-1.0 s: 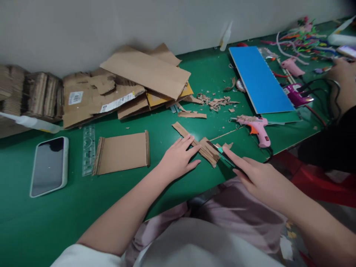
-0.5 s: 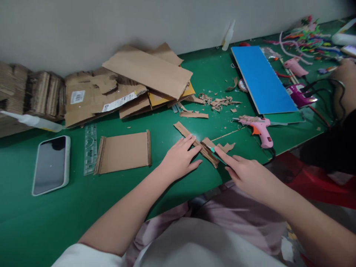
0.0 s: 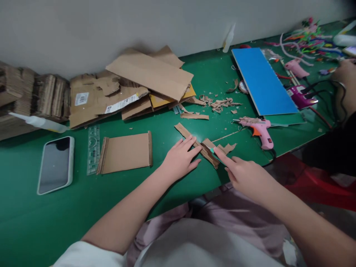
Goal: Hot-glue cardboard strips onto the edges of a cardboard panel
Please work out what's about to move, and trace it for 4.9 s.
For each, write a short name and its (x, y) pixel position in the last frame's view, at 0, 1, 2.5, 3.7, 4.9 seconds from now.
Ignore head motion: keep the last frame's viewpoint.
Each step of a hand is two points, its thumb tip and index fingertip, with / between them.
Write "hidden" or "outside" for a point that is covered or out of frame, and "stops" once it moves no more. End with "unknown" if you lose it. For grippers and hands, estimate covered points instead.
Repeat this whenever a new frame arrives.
green and black utility knife: (217, 155) (219, 156) (224, 162) (240, 170) (224, 165)
right hand: (231, 168)/(215, 149) (233, 168)/(217, 149) (240, 178)/(222, 155) (250, 184)/(241, 161) (243, 183)/(224, 159)

